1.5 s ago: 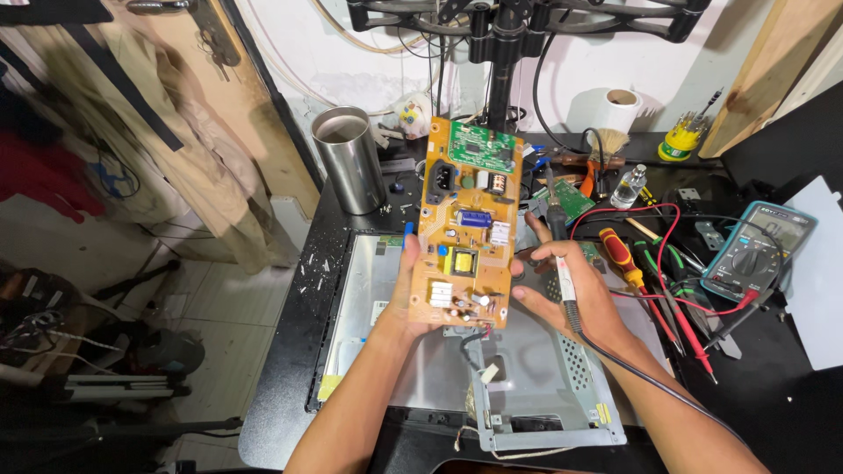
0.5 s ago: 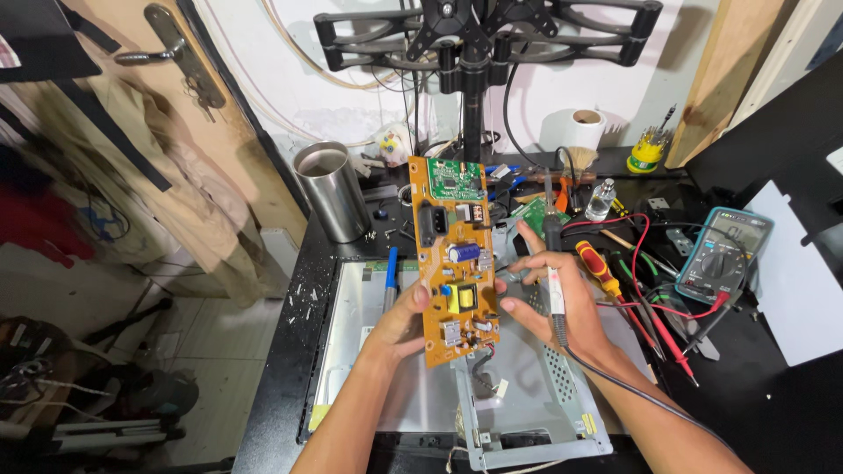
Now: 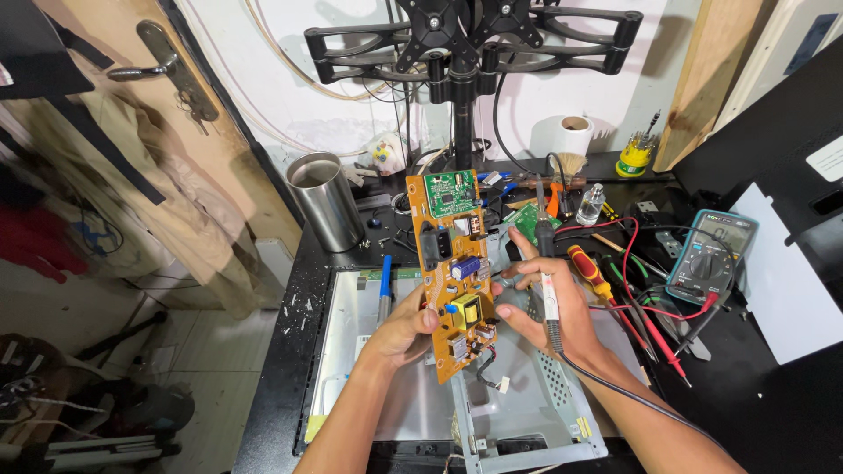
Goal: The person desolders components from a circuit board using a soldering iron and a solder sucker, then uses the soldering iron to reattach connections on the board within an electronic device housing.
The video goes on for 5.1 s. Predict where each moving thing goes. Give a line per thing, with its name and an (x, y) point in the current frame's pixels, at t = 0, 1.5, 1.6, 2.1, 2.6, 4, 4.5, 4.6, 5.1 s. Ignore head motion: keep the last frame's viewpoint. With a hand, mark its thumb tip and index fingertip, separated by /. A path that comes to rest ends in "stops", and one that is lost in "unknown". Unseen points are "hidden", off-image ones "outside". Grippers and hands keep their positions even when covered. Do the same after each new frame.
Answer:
orange and green circuit board: (453, 270) (553, 235) (567, 233) (481, 243) (459, 251) (465, 255) (479, 252) (485, 245) (472, 247)
white-handled soldering iron: (547, 259) (637, 240) (663, 277) (608, 227) (578, 238) (596, 239) (624, 238) (623, 239) (608, 238)
red and blue solder wire spool: hidden (490, 292) (494, 291) (461, 292) (434, 293) (443, 295) (436, 294) (434, 294) (432, 300)
left hand: (426, 317)/(479, 268) (546, 327)/(472, 211) (547, 321)/(476, 206) (480, 305)/(445, 221) (460, 309)/(425, 229) (460, 304)/(439, 238) (477, 308)/(419, 229) (482, 313)/(410, 224) (460, 333)/(430, 225)
right hand: (500, 308)/(523, 269) (629, 260)/(620, 229) (671, 250)/(640, 226) (595, 242)/(603, 228) (554, 265)/(571, 247) (552, 258)/(579, 244) (600, 258)/(603, 241) (605, 266)/(604, 242) (592, 265)/(591, 245)

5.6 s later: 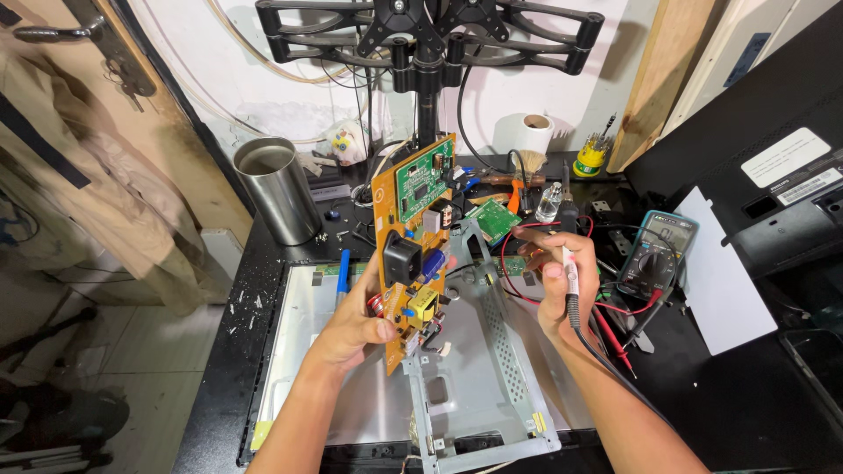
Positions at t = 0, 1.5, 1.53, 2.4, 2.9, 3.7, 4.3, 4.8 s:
orange and green circuit board: (415, 248) (460, 273) (461, 273) (434, 255) (425, 249) (426, 249) (428, 188) (470, 189)
white-handled soldering iron: (566, 237) (589, 234) (587, 234) (560, 235) (553, 236) (546, 239) (560, 161) (602, 117)
red and blue solder wire spool: (377, 304) hidden hidden (406, 296) (396, 291) (394, 292) (392, 239) (399, 235)
left hand: (389, 333)/(417, 234) (441, 320)/(445, 265) (441, 320)/(445, 264) (430, 311)/(420, 250) (424, 306)/(407, 247) (424, 306)/(404, 245) (430, 260)/(396, 177) (445, 259)/(414, 168)
right hand: (553, 264)/(551, 242) (531, 249)/(569, 238) (532, 249)/(568, 238) (528, 251)/(547, 241) (517, 261)/(536, 248) (509, 268)/(531, 250) (514, 198)/(542, 174) (558, 157)/(579, 133)

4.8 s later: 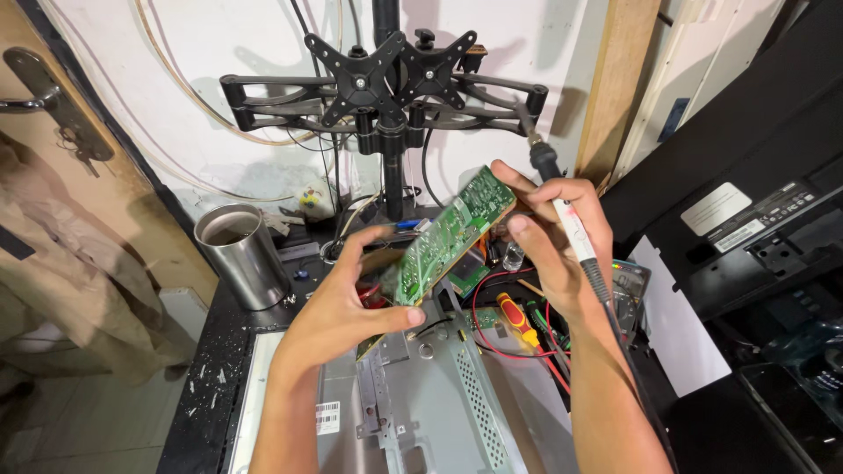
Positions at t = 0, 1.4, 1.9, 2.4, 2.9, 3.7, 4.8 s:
orange and green circuit board: (439, 250) (429, 218) (414, 206) (414, 205) (414, 205) (457, 250) (460, 254)
white-handled soldering iron: (555, 186) (572, 189) (571, 190) (568, 192) (566, 194) (562, 197) (569, 197)
red and blue solder wire spool: (371, 295) (374, 277) (373, 270) (375, 271) (375, 271) (401, 294) (405, 299)
left hand: (417, 319)/(385, 228) (431, 303)/(369, 200) (422, 284)/(373, 198) (423, 280)/(372, 200) (422, 278)/(371, 200) (444, 314)/(415, 230) (444, 326)/(425, 237)
right hand: (518, 221)/(536, 199) (549, 213)/(561, 201) (536, 216)/(559, 199) (527, 219)/(553, 197) (524, 219)/(552, 197) (531, 225)/(551, 203) (527, 230)/(554, 203)

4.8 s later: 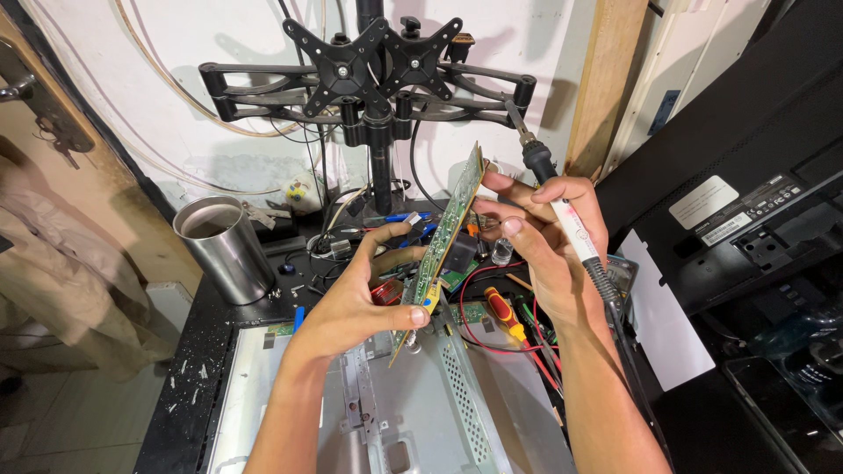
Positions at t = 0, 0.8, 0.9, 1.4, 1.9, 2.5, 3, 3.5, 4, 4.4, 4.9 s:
orange and green circuit board: (441, 246) (442, 237) (443, 238) (441, 225) (441, 200) (420, 194) (419, 192) (444, 263) (431, 289) stops
white-handled soldering iron: (551, 187) (555, 186) (556, 187) (556, 186) (564, 186) (565, 187) (567, 186) (568, 192) stops
red and blue solder wire spool: (386, 292) (385, 291) (386, 292) (381, 285) (374, 273) (373, 271) (372, 270) (390, 298) (392, 311) hidden hidden
left hand: (425, 319)/(407, 229) (431, 322)/(406, 224) (432, 321)/(407, 224) (437, 317)/(393, 215) (436, 294)/(370, 198) (428, 279)/(360, 191) (427, 275)/(358, 191) (422, 322)/(413, 231) (400, 332)/(434, 260) (376, 312)/(464, 296) (366, 301)/(462, 292)
right hand: (509, 221)/(536, 193) (510, 224)/(541, 194) (512, 225)/(544, 195) (521, 220)/(547, 196) (550, 208)/(557, 192) (526, 213)/(554, 193) (528, 213)/(555, 192) (515, 217)/(551, 200) (489, 227)/(538, 206) stops

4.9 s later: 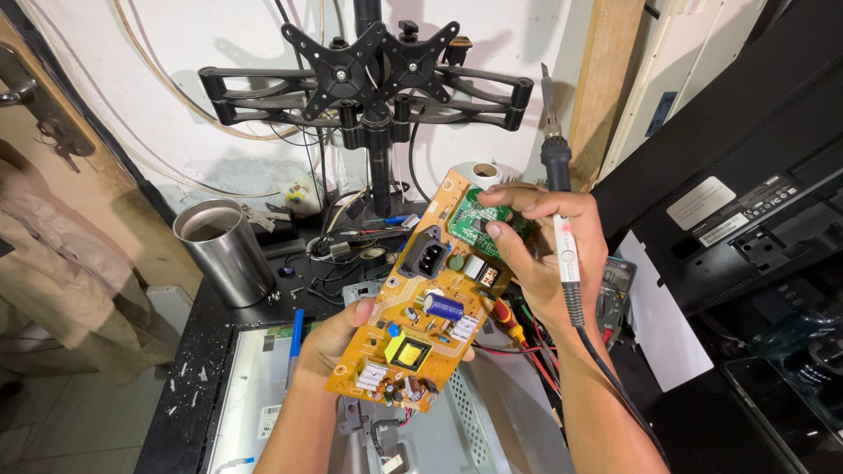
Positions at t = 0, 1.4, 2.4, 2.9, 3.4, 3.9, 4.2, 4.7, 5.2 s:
orange and green circuit board: (427, 294) (451, 222) (408, 207) (410, 206) (408, 205) (402, 205) (406, 211) (405, 211) (396, 244)
white-handled soldering iron: (558, 194) (574, 179) (571, 183) (569, 181) (566, 182) (587, 177) (591, 178) (587, 178) (559, 195)
red and blue solder wire spool: hidden (393, 287) (382, 276) (381, 275) (376, 276) (380, 277) (384, 280) (383, 281) (371, 294)
left hand: (365, 299)/(459, 291) (451, 310)/(381, 206) (424, 280)/(375, 201) (423, 280)/(375, 202) (421, 281)/(366, 198) (418, 280)/(375, 201) (417, 283)/(382, 204) (417, 284)/(382, 206) (409, 310)/(376, 219)
right hand: (491, 227)/(532, 208) (557, 191)/(568, 181) (531, 209)/(564, 186) (531, 208)/(563, 186) (530, 208)/(559, 186) (514, 211)/(565, 184) (501, 215)/(559, 189) (501, 216)/(558, 191) (516, 219)/(538, 200)

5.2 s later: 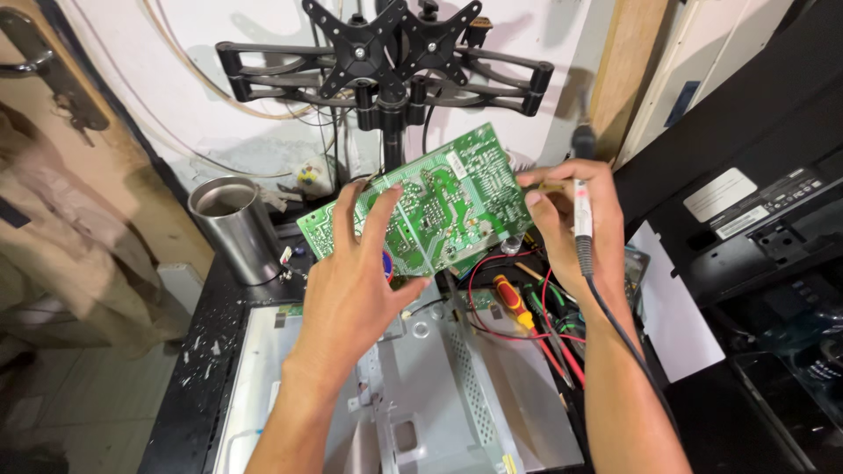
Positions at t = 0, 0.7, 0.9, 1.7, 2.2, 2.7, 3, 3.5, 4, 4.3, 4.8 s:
orange and green circuit board: (415, 213) (385, 323) (389, 326) (402, 324) stops
white-handled soldering iron: (582, 169) (488, 284) (486, 286) (534, 260) (536, 262) (472, 301) (479, 296) (506, 278) (539, 264) (531, 255) (535, 280)
red and blue solder wire spool: (386, 266) (361, 343) (367, 344) (370, 305) (362, 300) (383, 294) (407, 313) (390, 315) (374, 317) (382, 322) (385, 329)
left hand: (423, 283)/(393, 189) (386, 383)/(377, 291) (389, 384)/(381, 295) (411, 316)/(390, 322) (396, 306)/(404, 292) (408, 277)/(415, 279) (424, 306)/(425, 290) (397, 292)/(388, 288) (394, 308)/(403, 299) (402, 316)/(408, 307) (405, 323)/(411, 314)
right hand: (535, 193)/(560, 173) (472, 292)/(465, 285) (471, 296)/(464, 291) (527, 271)/(519, 258) (530, 273)/(521, 257) (437, 330)/(447, 310) (452, 313)/(458, 300) (471, 297)/(482, 295) (563, 260)/(537, 257) (533, 262)/(546, 241) (538, 270)/(541, 255)

